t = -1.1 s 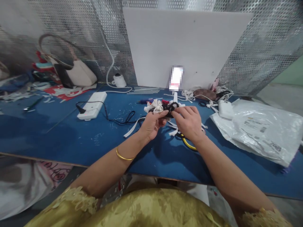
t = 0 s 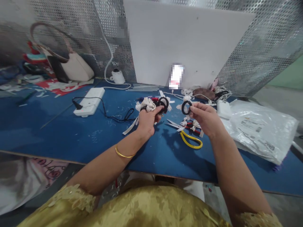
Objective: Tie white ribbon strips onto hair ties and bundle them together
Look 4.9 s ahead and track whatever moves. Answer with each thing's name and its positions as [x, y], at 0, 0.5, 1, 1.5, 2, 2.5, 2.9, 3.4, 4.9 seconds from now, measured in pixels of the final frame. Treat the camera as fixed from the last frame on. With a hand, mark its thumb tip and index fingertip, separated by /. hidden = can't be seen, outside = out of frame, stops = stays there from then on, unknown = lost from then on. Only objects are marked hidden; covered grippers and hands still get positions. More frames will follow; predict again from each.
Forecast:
bundle of hair ties with white ribbon bows: [155, 105] [162, 109] [165, 109] [163, 107] [156, 107] [166, 112] [167, 115] [117, 100] [165, 113]
black hair tie with white bow: [187, 107] [173, 109] [174, 111] hidden hidden hidden hidden hidden hidden
black hair tie with white bow: [195, 126] [191, 125] [189, 124] [187, 123] [187, 112] [176, 116] [174, 118] hidden hidden
long white ribbon strip: [131, 126] [131, 126] [131, 126] [131, 126] [131, 126] [131, 126] [131, 126] [144, 120] hidden
left hand: [164, 106]/[162, 107] [173, 114]/[169, 117] [174, 115]/[171, 114] [170, 111]/[167, 110] [167, 110]/[162, 113] [176, 117]/[173, 118] [177, 122]/[173, 119] [123, 102]/[124, 103] [175, 115]/[170, 118]
right hand: [191, 108]/[191, 110] [175, 115]/[174, 117] [184, 113]/[180, 112] [193, 127]/[189, 126] [189, 113]/[188, 114] [178, 118]/[176, 115] [179, 123]/[174, 117] [165, 120]/[162, 118] [176, 118]/[171, 119]

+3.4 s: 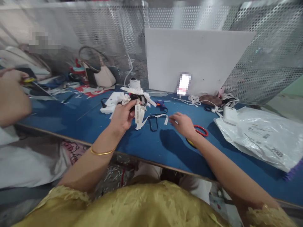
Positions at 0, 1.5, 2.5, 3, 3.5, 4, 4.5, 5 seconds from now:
bundle of hair ties with white ribbon bows: [136, 100] [171, 113] [174, 116] [176, 115] [177, 116] [178, 118] [178, 120] [178, 122]
left hand: [140, 101]/[140, 102] [180, 115]/[175, 118] [176, 118]/[175, 117] [173, 117]/[177, 116] [171, 113]/[176, 112] [175, 112]/[179, 116] [178, 111]/[181, 120] [180, 114]/[179, 124]
right hand: [171, 120]/[169, 118] [181, 118]/[177, 119] [182, 120]/[181, 122] [188, 118]/[186, 118] [188, 112]/[186, 112] [177, 119]/[179, 116] [176, 119]/[177, 114] [179, 120]/[178, 117]

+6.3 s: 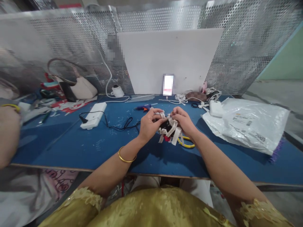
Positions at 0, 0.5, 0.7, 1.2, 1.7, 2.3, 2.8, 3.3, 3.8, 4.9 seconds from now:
bundle of hair ties with white ribbon bows: [168, 129] [167, 133] [167, 137] [167, 143] [169, 143] [169, 135] stops
left hand: [166, 120]/[163, 113] [168, 125]/[166, 120] [169, 126]/[168, 125] [172, 128]/[170, 130] [169, 129]/[168, 132] [168, 123]/[169, 125] [168, 123]/[169, 121] [167, 125]/[164, 121] [165, 125]/[168, 123] [165, 123]/[164, 124]
right hand: [172, 119]/[174, 114] [170, 123]/[168, 123] [167, 124]/[164, 123] [165, 124]/[165, 123] [166, 123]/[168, 123] [168, 120]/[170, 117] [165, 127]/[167, 125] [169, 122]/[166, 119] [172, 124]/[167, 122] [170, 122]/[167, 123]

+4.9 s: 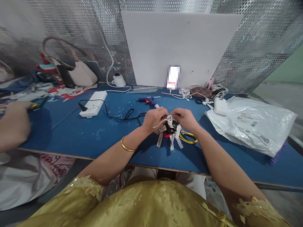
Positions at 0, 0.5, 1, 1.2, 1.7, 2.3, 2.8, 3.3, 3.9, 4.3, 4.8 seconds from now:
right hand: [174, 117]/[170, 117] [181, 113]/[180, 115] [178, 112]/[177, 114] [180, 112]/[178, 115] [174, 114]/[171, 116] [173, 116]/[172, 118] [170, 117]/[172, 118] [171, 117]/[172, 119] [170, 122]/[172, 123] [175, 117]/[171, 116] [174, 118]/[169, 117]

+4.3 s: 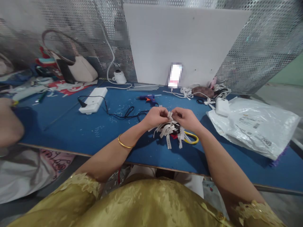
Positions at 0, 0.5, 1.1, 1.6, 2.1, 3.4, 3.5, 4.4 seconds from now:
bundle of hair ties with white ribbon bows: [171, 129] [170, 131] [172, 132] [169, 132] [172, 132] [167, 109] [166, 108] [165, 106]
left hand: [171, 121]/[169, 119] [166, 118]/[166, 119] [167, 118]/[168, 119] [159, 125]/[160, 126] [161, 127]/[175, 124] [163, 105]/[167, 106] [162, 104]/[166, 106] unknown
right hand: [176, 116]/[172, 116] [174, 117]/[169, 117] [173, 119]/[171, 119] [174, 121]/[172, 122] [176, 112]/[175, 112] [185, 101]/[177, 108] [183, 102]/[176, 107] [180, 103]/[173, 107]

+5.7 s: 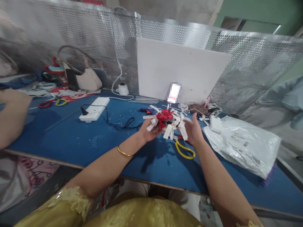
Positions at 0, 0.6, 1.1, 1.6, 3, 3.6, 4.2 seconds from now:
bundle of hair ties with white ribbon bows: [166, 121] [171, 120] [193, 112] [210, 105] stops
plain black hair tie: [195, 116] [195, 116] [195, 116] [195, 116] [195, 116] [195, 116] [185, 120]
left hand: [159, 119]/[163, 118] [153, 114]/[161, 117] [159, 118]/[163, 121] [158, 118]/[162, 119] [165, 122]/[168, 125] [165, 123]/[168, 126] [155, 114]/[156, 118]
right hand: [193, 114]/[181, 120] [182, 123]/[181, 121] unknown

